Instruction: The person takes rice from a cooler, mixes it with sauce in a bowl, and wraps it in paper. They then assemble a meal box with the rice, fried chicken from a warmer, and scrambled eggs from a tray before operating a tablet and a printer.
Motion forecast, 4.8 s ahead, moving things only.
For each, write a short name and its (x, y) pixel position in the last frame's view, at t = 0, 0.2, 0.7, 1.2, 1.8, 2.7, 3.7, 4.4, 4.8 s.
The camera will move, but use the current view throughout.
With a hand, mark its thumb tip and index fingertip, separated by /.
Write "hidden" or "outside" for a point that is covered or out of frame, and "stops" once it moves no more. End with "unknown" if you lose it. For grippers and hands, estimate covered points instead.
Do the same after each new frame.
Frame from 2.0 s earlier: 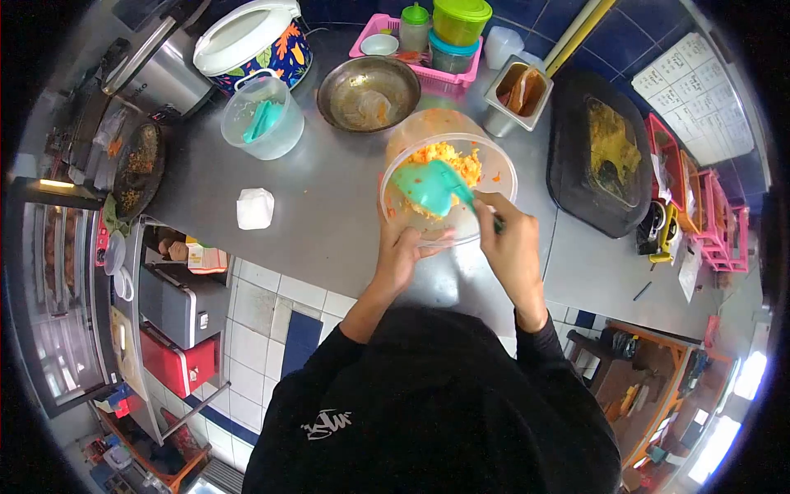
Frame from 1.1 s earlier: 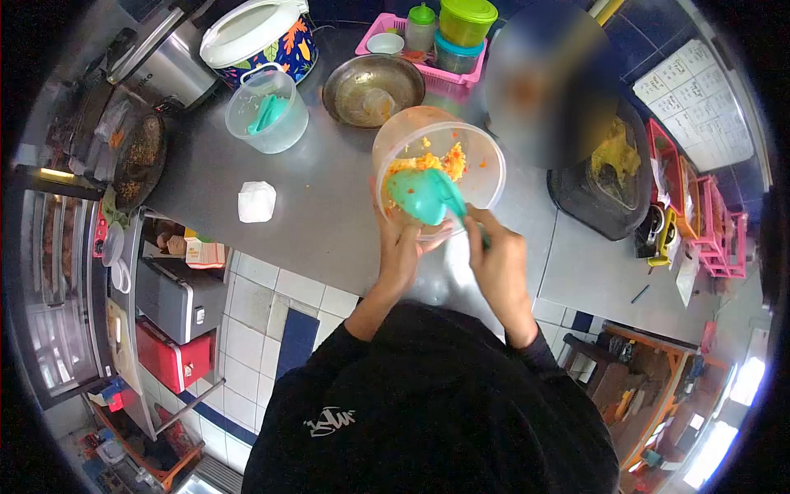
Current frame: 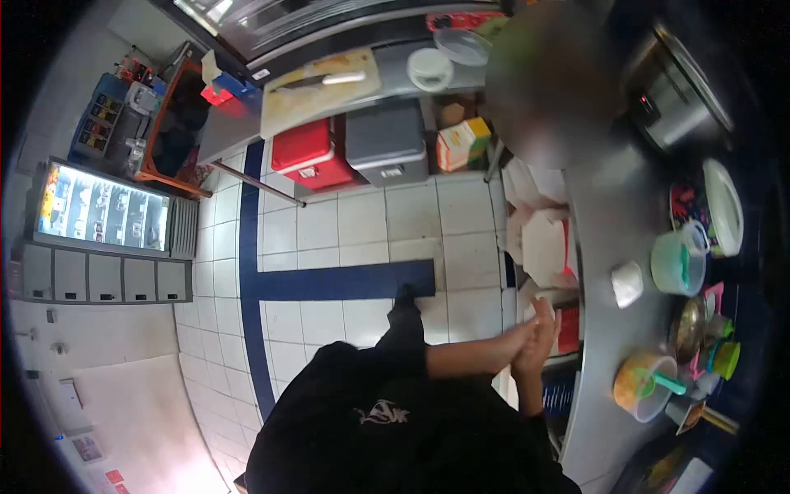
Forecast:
sheet of wrapping paper: hidden hidden hidden hidden hidden (313, 135) (344, 198) (592, 346) (636, 342)
white wrapped rice packet: (627, 284) (627, 284) (627, 284) (627, 284) (627, 284) (627, 284) (627, 284) (627, 284) (628, 258)
red cooler with lid: (311, 153) (311, 153) hidden hidden (320, 146) (313, 149) (300, 134) hidden hidden
left hand: (544, 317)/(553, 320) (384, 233)/(411, 223) (330, 179)/(336, 177) (293, 194)/(297, 198) (316, 157)/(320, 153) (302, 134)/(299, 134) (336, 253)/(333, 241) (651, 305)/(663, 300) (629, 268)/(648, 259)
right hand: (530, 335)/(538, 303) (456, 258)/(462, 245) (346, 172)/(345, 168) (317, 161)/(326, 157) (281, 125)/(289, 120) (235, 138)/(244, 126) (367, 267)/(382, 270) (596, 371)/(612, 380) (620, 347)/(629, 350)

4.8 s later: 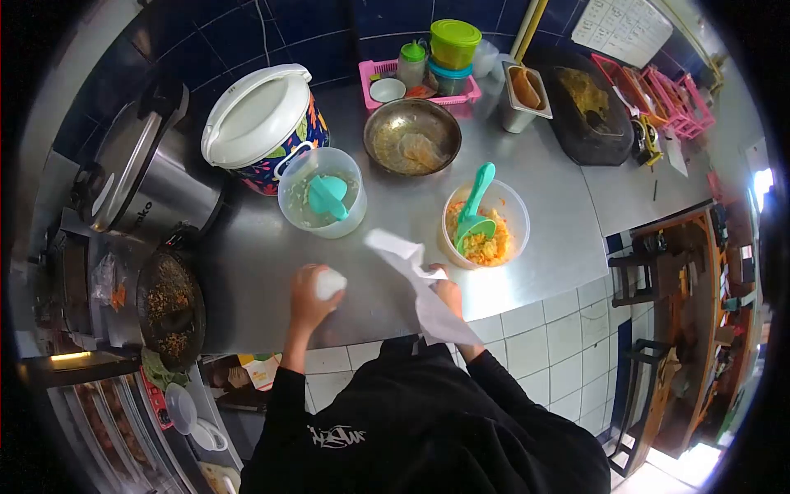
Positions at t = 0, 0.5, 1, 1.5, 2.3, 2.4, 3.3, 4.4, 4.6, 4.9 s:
clear plastic mixing tub: (485, 225) (485, 225) (485, 225) (495, 225) (499, 227) (500, 225) (503, 217) (502, 218) (496, 222) (496, 222)
teal rice scoop: (474, 212) (474, 212) (484, 238) (490, 238) (488, 235) (490, 235) (496, 235) (502, 232) (510, 227) (510, 231)
sheet of wrapping paper: (420, 284) (362, 268) (388, 267) (409, 235) stops
portion of orange seasoned rice: (486, 245) (486, 245) (486, 245) (484, 249) (480, 243) (481, 242) (481, 239) (480, 224) (491, 211) (489, 209)
white wrapped rice packet: (328, 284) (267, 283) stops
left hand: (337, 294)/(323, 267) (383, 272)/(383, 259) (475, 287)/(437, 235) (506, 265)/(454, 216) (509, 269)/(459, 222) (509, 267)/(459, 221) (509, 260)/(480, 224) (508, 271)/(467, 215) (478, 267)/(431, 215) (367, 257)/(342, 244)
right hand: (429, 287)/(434, 265) (413, 252)/(414, 221) (505, 240)/(500, 220) (511, 226)/(508, 224) (509, 229)/(505, 229) (509, 228)/(506, 234) (514, 228)/(511, 232) (523, 230)/(516, 233) (537, 230)/(527, 231) (533, 240)/(523, 237)

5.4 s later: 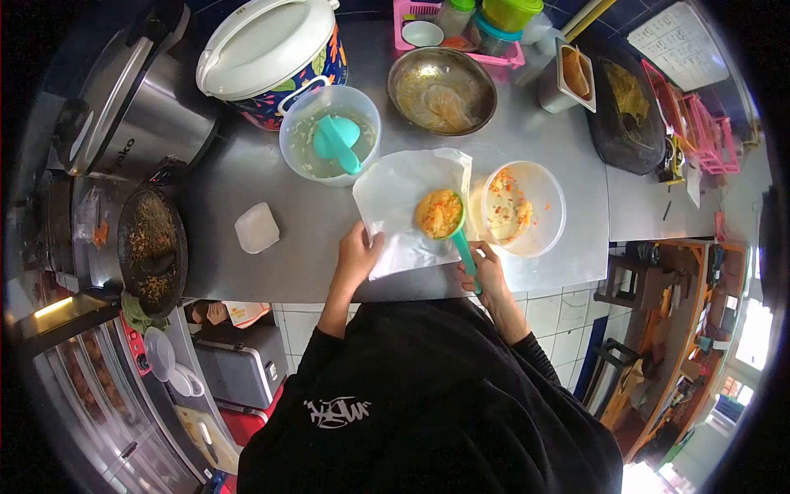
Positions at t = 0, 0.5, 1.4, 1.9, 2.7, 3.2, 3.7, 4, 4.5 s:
teal rice scoop: (453, 228) (408, 230) (403, 224) (558, 144) stops
sheet of wrapping paper: (407, 210) (406, 210) (394, 216) (399, 224) (390, 221) (391, 218) (391, 217) (389, 218) (384, 223)
portion of orange seasoned rice: (438, 212) hidden hidden (385, 229) stops
left hand: (383, 234)/(375, 231) (389, 266)/(391, 251) (395, 290)/(401, 276) (397, 292)/(402, 287) (349, 272)/(351, 271) (341, 248)/(341, 262) (335, 244)/(335, 248) (397, 269)/(401, 260) (392, 258)/(398, 243)
right hand: (471, 247)/(466, 247) (431, 273)/(430, 238) (434, 266)/(424, 236) (515, 255)/(543, 208) (467, 228)/(464, 224) (451, 236)/(463, 213) (466, 235)/(466, 220) (459, 218)/(456, 190) (398, 204)/(392, 200)

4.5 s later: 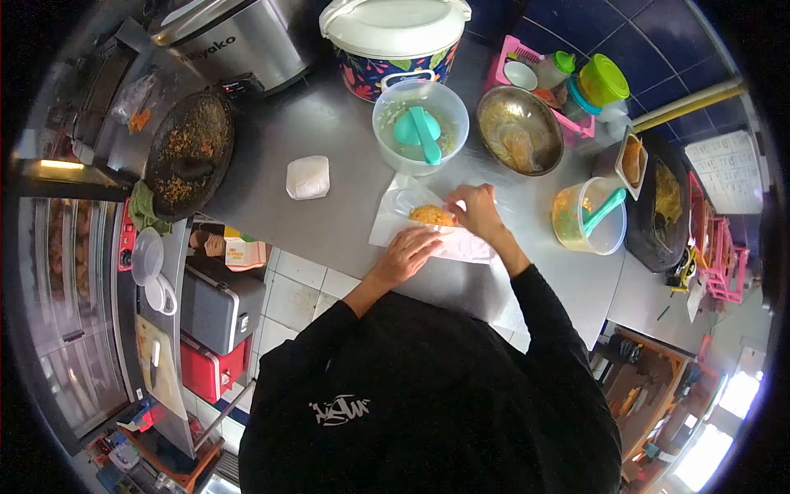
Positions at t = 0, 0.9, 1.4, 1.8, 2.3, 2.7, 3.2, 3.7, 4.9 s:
sheet of wrapping paper: (430, 222) (433, 230) (437, 235) (442, 239) (436, 237) (433, 238) (432, 244) (431, 240) (472, 243)
left hand: (427, 255)/(440, 242) (408, 227)/(411, 215) (432, 242)/(437, 232) (432, 242)/(436, 232) (416, 235)/(411, 221) (407, 224)/(410, 212) (402, 259)/(409, 243) (406, 237)/(406, 222) (441, 278)/(434, 216)
right hand: (450, 210)/(447, 205) (449, 254)/(443, 241) (472, 247)/(460, 230) (508, 248)/(508, 243) (465, 238)/(471, 230) (460, 245)/(466, 237) (463, 275)/(460, 257) (459, 236)/(459, 225) (459, 258)/(497, 209)

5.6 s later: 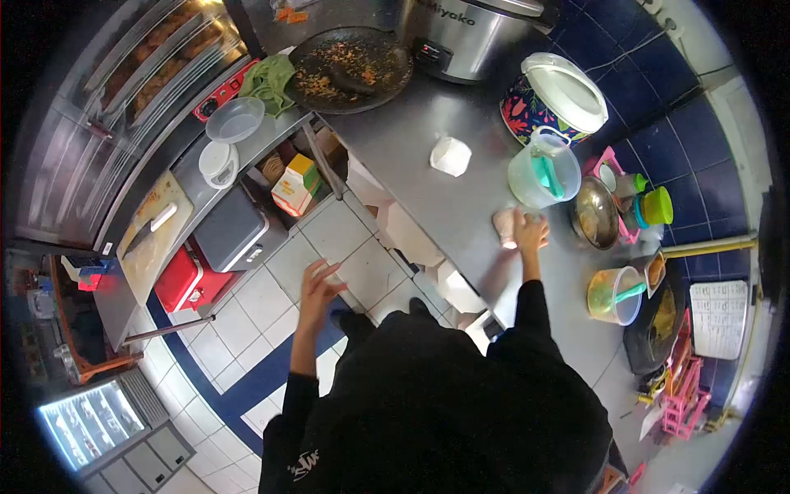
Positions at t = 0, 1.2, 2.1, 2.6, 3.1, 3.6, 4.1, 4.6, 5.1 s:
sheet of wrapping paper: (506, 227) hidden hidden hidden hidden (473, 233) (473, 233) (504, 214) (520, 234)
small red and green meal box: hidden (50, 305) (72, 217) (75, 208) (59, 213) (51, 322) (99, 320) (366, 190) (463, 149)
large paper meal box: hidden (47, 284) (78, 283) (86, 283) (86, 283) (86, 283) hidden hidden hidden
left hand: (330, 281)/(324, 260) (67, 341)/(68, 316) (70, 283)/(66, 278) (89, 225)/(79, 216) (83, 226)/(86, 220) (59, 261)/(63, 258) (116, 285)/(142, 276) (354, 155)/(365, 166) (432, 135)/(435, 134)
right hand: (516, 211)/(529, 215) (80, 346)/(76, 342) (83, 225)/(85, 225) (88, 223)/(89, 221) (61, 217)/(64, 213) (47, 347)/(42, 344) (118, 357)/(114, 354) (494, 217)/(527, 198) (514, 215)/(526, 219)

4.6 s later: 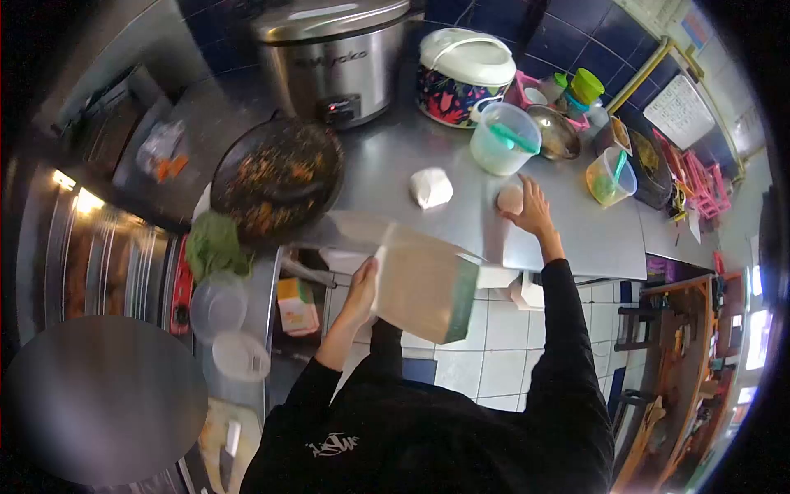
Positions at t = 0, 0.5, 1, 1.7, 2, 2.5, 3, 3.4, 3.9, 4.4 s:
sheet of wrapping paper: (510, 200) (530, 203) hidden hidden hidden hidden hidden hidden hidden hidden
small red and green meal box: (420, 282) (448, 177) (440, 178) (436, 172) stops
sliding glass warmer door: (104, 305) (104, 305) (104, 305) (104, 305) (104, 305) (104, 305) (104, 305) (96, 306) (92, 412) (92, 412)
left hand: (372, 258)/(382, 257) (407, 184)/(403, 180) (420, 210)/(401, 205) (247, 479)/(240, 470) outside (160, 482)/(150, 455) (142, 434)/(147, 435) (145, 407)/(128, 404) (127, 243)/(118, 258) (128, 252)/(131, 260)
right hand: (508, 210)/(521, 175) (522, 196)/(527, 190) (422, 207)/(433, 182) (242, 481)/(234, 482) outside (202, 473)/(195, 472) (169, 378)/(155, 382) (97, 314)/(73, 304) (245, 279)/(235, 282) (303, 189)/(286, 176)

